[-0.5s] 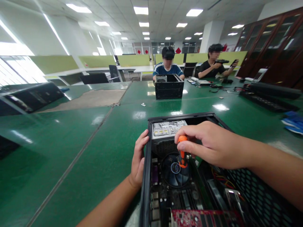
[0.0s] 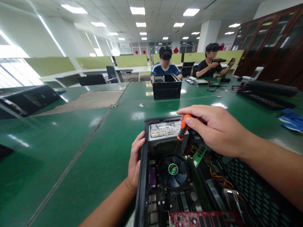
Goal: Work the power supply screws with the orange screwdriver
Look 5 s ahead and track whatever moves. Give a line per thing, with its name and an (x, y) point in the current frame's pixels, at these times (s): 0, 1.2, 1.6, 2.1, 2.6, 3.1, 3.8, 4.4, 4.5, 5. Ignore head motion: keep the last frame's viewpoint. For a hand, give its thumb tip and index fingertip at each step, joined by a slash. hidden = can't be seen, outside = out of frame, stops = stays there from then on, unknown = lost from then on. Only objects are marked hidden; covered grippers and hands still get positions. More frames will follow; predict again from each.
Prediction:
orange and black screwdriver: (184, 128) (180, 133) (182, 135) (179, 133) (159, 146) (159, 145) (162, 141) (159, 167) stops
left hand: (142, 160)/(142, 142) (140, 160)/(141, 143) (142, 166)/(146, 157) (143, 169)/(149, 156) (144, 167)/(145, 148) (143, 167)/(145, 148) (144, 167)/(145, 148) (146, 167)/(146, 148) stops
right hand: (184, 118)/(172, 118) (179, 124)/(167, 124) (176, 129)/(173, 130) (181, 128)/(169, 122) (164, 142)/(148, 143) (163, 140)/(146, 142) (164, 137)/(150, 133) (161, 161)/(147, 169) (160, 162)/(146, 168) (164, 163)/(140, 160)

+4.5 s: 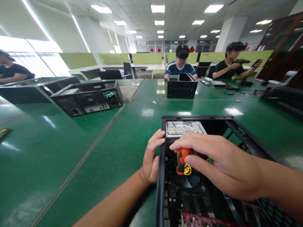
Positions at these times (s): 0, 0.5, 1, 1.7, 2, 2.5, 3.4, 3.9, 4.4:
orange and black screwdriver: (181, 161) (182, 161) (213, 153) (211, 156) (210, 157) (203, 152) (201, 131) (200, 131) (199, 133)
left hand: (161, 160)/(163, 142) (161, 158)/(162, 141) (160, 156)/(161, 141) (160, 157)/(161, 141) (159, 157)/(160, 141) (159, 155)/(159, 141) (157, 154)/(159, 141) stops
right hand: (183, 156)/(168, 160) (186, 158)/(163, 151) (212, 150)/(204, 153) (211, 154)/(203, 158) (205, 155)/(202, 157) (202, 148)/(189, 150) (201, 126)/(190, 124) (198, 127)/(187, 127) (197, 127)/(187, 128)

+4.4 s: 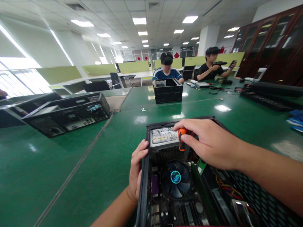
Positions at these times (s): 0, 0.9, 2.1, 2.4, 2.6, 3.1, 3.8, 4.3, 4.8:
orange and black screwdriver: (182, 140) (181, 140) (162, 149) (161, 150) (162, 151) (162, 150) (164, 165) (162, 173) (162, 173)
right hand: (179, 135)/(171, 136) (175, 140)/(175, 140) (166, 146)/(150, 144) (165, 147)/(149, 145) (165, 148)/(148, 148) (162, 150)/(154, 148) (166, 158)/(145, 165) (165, 168)/(144, 173) (163, 172)/(142, 171)

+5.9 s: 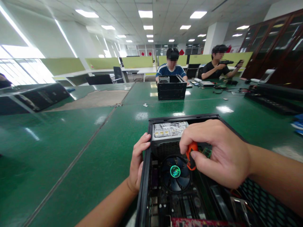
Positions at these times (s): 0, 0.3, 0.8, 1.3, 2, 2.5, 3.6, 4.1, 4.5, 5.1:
orange and black screwdriver: (191, 156) (191, 158) (192, 158) (185, 140) (184, 134) (183, 134) (182, 133) (165, 140) (164, 143) (165, 140)
right hand: (193, 158)/(187, 163) (193, 160)/(188, 165) (179, 164)/(188, 163) (188, 140)/(174, 137) (185, 134)/(176, 132) (184, 134)/(174, 132) (180, 132)/(173, 127) (168, 138)/(152, 131) (167, 141)/(151, 138) (167, 138)/(150, 129)

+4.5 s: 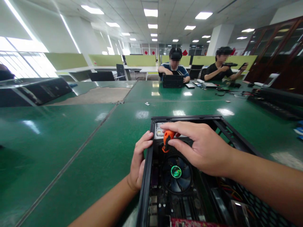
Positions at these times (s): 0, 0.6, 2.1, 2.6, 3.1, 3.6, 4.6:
orange and black screwdriver: (167, 142) (167, 139) (168, 164) (170, 163) (171, 165) (170, 167) (194, 161)
right hand: (170, 139)/(154, 136) (170, 137)/(153, 127) (167, 163)/(151, 158) (168, 162)/(155, 159) (165, 167)/(152, 158) (166, 175)/(153, 170) (199, 163)/(182, 166)

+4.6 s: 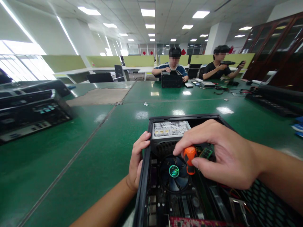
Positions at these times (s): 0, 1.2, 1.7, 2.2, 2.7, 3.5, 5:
orange and black screwdriver: (190, 160) (188, 131) (186, 135) (185, 133) (186, 136) (183, 132) (164, 142)
right hand: (195, 162)/(179, 166) (185, 129)/(177, 129) (183, 132)/(175, 134) (183, 131)/(176, 133) (185, 134)/(175, 135) (183, 130)/(171, 126) (165, 140)/(150, 135)

